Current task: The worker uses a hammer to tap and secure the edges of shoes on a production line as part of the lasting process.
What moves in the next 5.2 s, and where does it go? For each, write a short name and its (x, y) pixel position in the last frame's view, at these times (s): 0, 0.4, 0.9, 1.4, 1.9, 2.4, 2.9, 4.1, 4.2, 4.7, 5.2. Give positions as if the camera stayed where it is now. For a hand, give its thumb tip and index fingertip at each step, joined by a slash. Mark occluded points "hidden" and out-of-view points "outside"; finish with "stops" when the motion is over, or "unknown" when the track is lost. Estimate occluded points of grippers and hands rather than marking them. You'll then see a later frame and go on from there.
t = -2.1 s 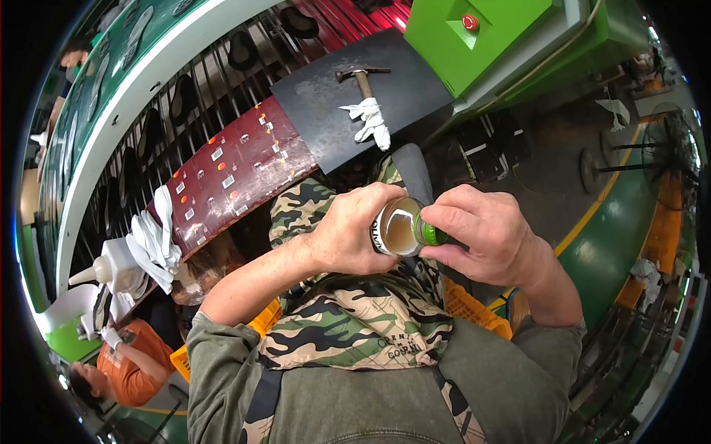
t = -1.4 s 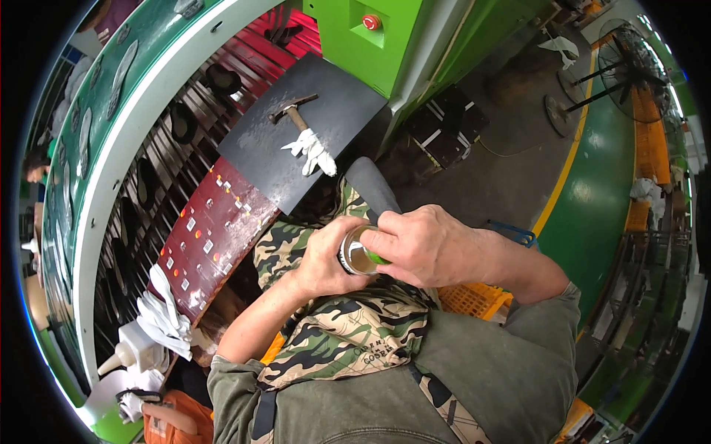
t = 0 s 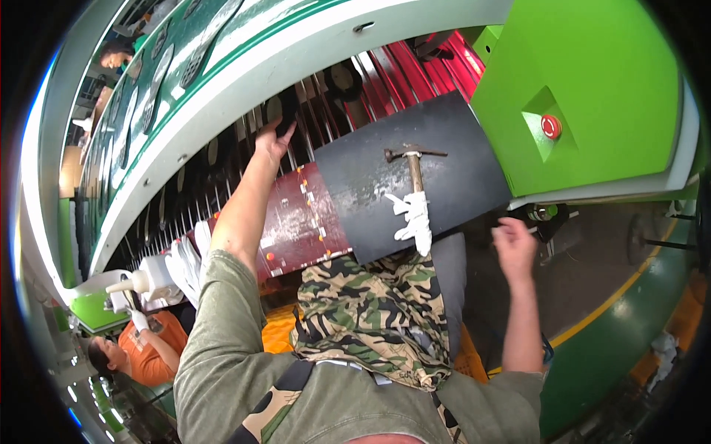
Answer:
hammer with cloth-wrapped handle: (417, 189) (418, 184) (415, 217) (420, 239) (383, 242) (382, 223) (387, 232) (386, 245) (396, 231) (445, 220) (409, 228)
black shoe with white insole: (282, 109) (256, 195) (266, 221) (335, 283) (344, 296) (343, 296) (345, 296) (347, 301) (348, 298) (321, 242) (316, 272)
left hand: (278, 116)/(277, 115) (241, 214)/(239, 202) (278, 218)/(272, 188) (348, 253)/(359, 246) (358, 265)/(371, 261) (358, 268)/(371, 261) (361, 268)/(372, 263) (359, 270)/(368, 264) (358, 267)/(368, 260) (303, 223)/(312, 204) (293, 283)/(315, 249)
right hand: (496, 230)/(500, 221) (418, 212)/(432, 186) (407, 241)/(412, 226) (415, 263)/(421, 246) (399, 262)/(405, 235) (404, 254)/(404, 230) (402, 262)/(412, 244) (406, 270)/(415, 258) (406, 266)/(412, 251) (435, 254)/(441, 243) (421, 257)/(429, 246)

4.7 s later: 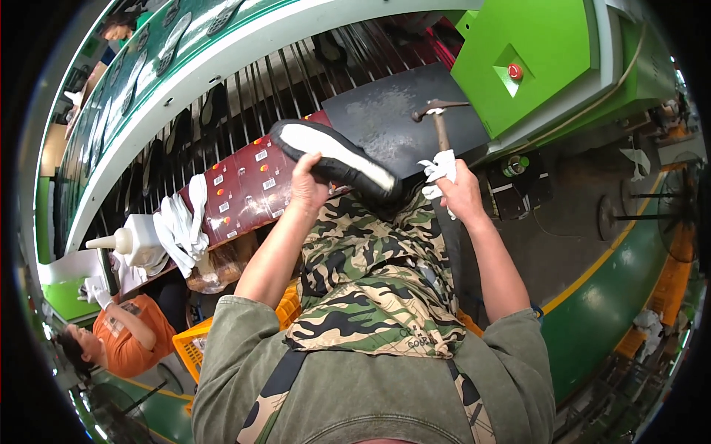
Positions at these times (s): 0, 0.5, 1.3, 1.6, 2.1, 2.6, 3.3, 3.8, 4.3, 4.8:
hammer with cloth-wrapped handle: (443, 144) (412, 156) (430, 113) (417, 123) (416, 137) (407, 154) (440, 144) (419, 170) (435, 163) (434, 180)
black shoe with white insole: (337, 161) (345, 164) (363, 176) (361, 176) (364, 174) (365, 174) (367, 175) (373, 175) (350, 166) (253, 100)
left hand: (315, 153)/(321, 142) (307, 202)/(326, 177) (363, 215)/(364, 204) (361, 214)/(363, 204) (363, 213)/(364, 204) (366, 212)/(367, 203) (368, 215)/(369, 205) (375, 217)/(376, 206) (348, 201)/(351, 194) (252, 106)/(255, 107)
right hand: (436, 179)/(439, 172) (423, 187)/(429, 176) (428, 147)/(434, 135) (427, 158)/(432, 143) (432, 168)/(437, 158) (424, 188)/(428, 176) (431, 187)/(436, 169) (437, 203)/(436, 190) (434, 195)/(436, 187) (426, 205)/(427, 198)

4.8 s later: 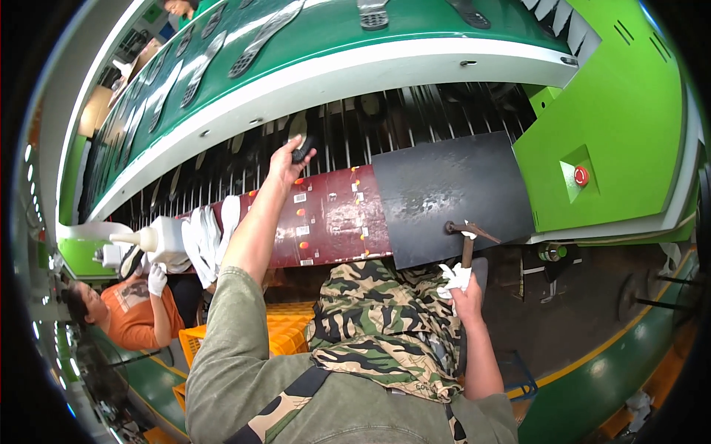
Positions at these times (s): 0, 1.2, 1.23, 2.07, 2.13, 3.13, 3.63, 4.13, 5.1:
hammer with cloth-wrapped handle: (467, 259) (472, 250) (471, 250) (548, 238) (528, 238) (513, 215) (457, 239) stops
black shoe with white insole: (299, 135) (295, 112) stops
black shoe with white insole: (370, 108) (400, 221) (404, 223) (453, 207) (453, 205) (446, 190) (392, 259) (373, 280) (365, 276)
left hand: (297, 138)/(301, 138) (373, 201)/(372, 177) (385, 203)/(383, 179) (464, 206)/(463, 174) (463, 203)/(463, 171) (441, 209)/(449, 181) (380, 239)/(383, 224) (356, 258)/(360, 260) (344, 250)/(351, 262)
right hand: (452, 283)/(456, 275) (454, 272)/(457, 259) (454, 273)/(457, 260) (518, 281)/(531, 265) (517, 280)/(532, 266) (498, 264)/(513, 256) (444, 269)/(456, 264) stops

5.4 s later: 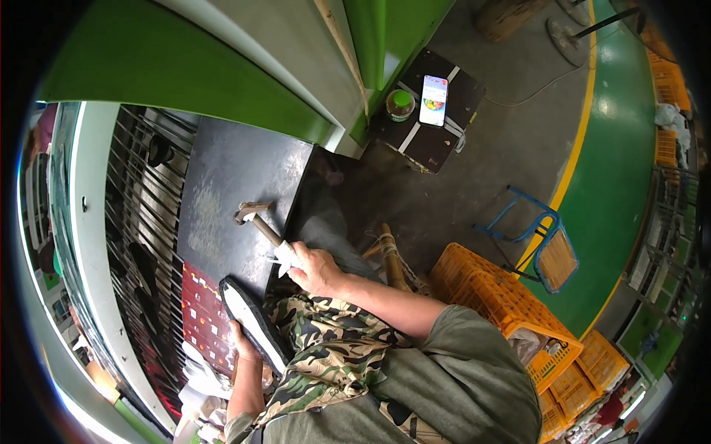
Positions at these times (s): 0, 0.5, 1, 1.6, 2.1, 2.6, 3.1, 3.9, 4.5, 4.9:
hammer with cloth-wrapped handle: (272, 236) (272, 237) (273, 236) (278, 226) (245, 251) (237, 262) (247, 272) (247, 284) (251, 269) (253, 276)
black shoe with white insole: (254, 325) (254, 325) (255, 324) (269, 308) (276, 305) (280, 306) stops
left hand: (225, 320)/(255, 310) (222, 322)/(251, 311) (224, 320)/(253, 309) (249, 306)/(257, 297) (251, 300)/(265, 288) (255, 298)/(269, 288) stops
right hand: (291, 268)/(295, 253) (290, 268)/(294, 254) (292, 265)/(295, 251) (299, 259)/(299, 244) (274, 290)/(272, 273) (267, 285)/(266, 272) (272, 282)/(267, 266) (268, 292)/(261, 276) (282, 292)/(280, 276) (276, 287)/(272, 274)

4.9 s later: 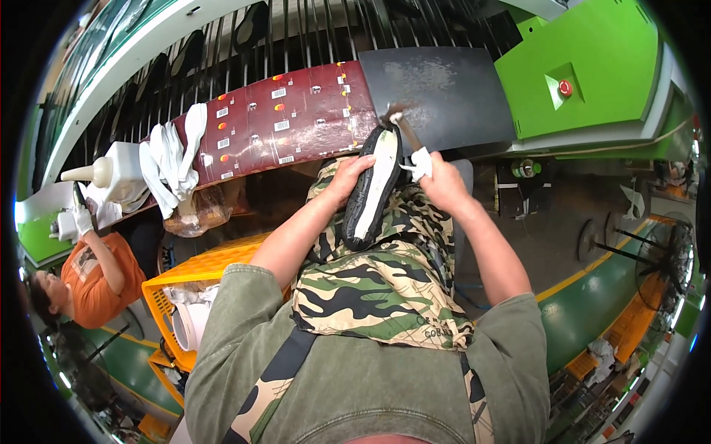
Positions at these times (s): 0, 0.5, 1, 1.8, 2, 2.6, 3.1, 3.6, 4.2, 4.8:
hammer with cloth-wrapped handle: (412, 142) (419, 147) (447, 143) (433, 127) (473, 123) (464, 124) (448, 112) (433, 114) (444, 118) (433, 144)
black shoe with white insole: (373, 186) (372, 184) (358, 150) (360, 150) (368, 151) (378, 152) (382, 147) (381, 150) (374, 144) (343, 97)
left hand: (372, 158)/(378, 165) (370, 158)/(376, 164) (344, 134)/(348, 121) (324, 179)/(328, 165) (337, 184)/(339, 173) (351, 191)/(353, 179) (363, 194)/(363, 186) (367, 196)/(365, 189) (360, 193)/(358, 186) (324, 141)/(330, 136)
right hand: (425, 167)/(430, 158) (428, 179)/(435, 169) (439, 174)/(444, 172) (442, 162)/(449, 151) (454, 155)/(462, 143) (450, 159)/(459, 148) (452, 153)/(457, 141) (447, 151)/(453, 138) (443, 155)/(448, 141) (431, 174)/(434, 168)

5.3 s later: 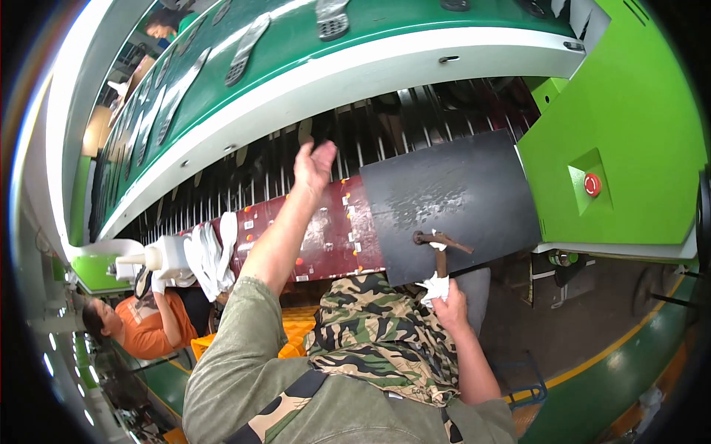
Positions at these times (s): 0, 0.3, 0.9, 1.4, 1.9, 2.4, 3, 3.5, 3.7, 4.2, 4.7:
hammer with cloth-wrapped handle: (441, 268) (437, 276) (445, 254) (494, 256) (483, 263) (473, 252) (479, 246) (432, 257) (490, 237) (441, 251) (466, 250)
black shoe with white insole: (386, 103) (388, 108) (360, 225) (387, 285) (391, 273) (380, 259) (374, 313) (378, 318) (378, 311) (381, 312) (383, 314)
left hand: (314, 140)/(321, 141) (377, 103)/(378, 105) (339, 186)/(339, 166) (416, 231)/(417, 203) (425, 227)/(427, 202) (410, 229)/(411, 200) (384, 272)/(398, 276) (392, 273)/(404, 281) (391, 267)/(402, 275) (392, 272)/(399, 275) (394, 294)/(404, 294)
right hand: (435, 295)/(441, 288) (432, 299)/(438, 292) (434, 286)/(435, 272) (475, 299)/(483, 284) (468, 303)/(478, 286) (459, 295)/(467, 279) (439, 286)/(449, 269) (440, 294)/(443, 280) (458, 282)/(462, 265) (442, 292)/(446, 276) (455, 294)/(461, 275)

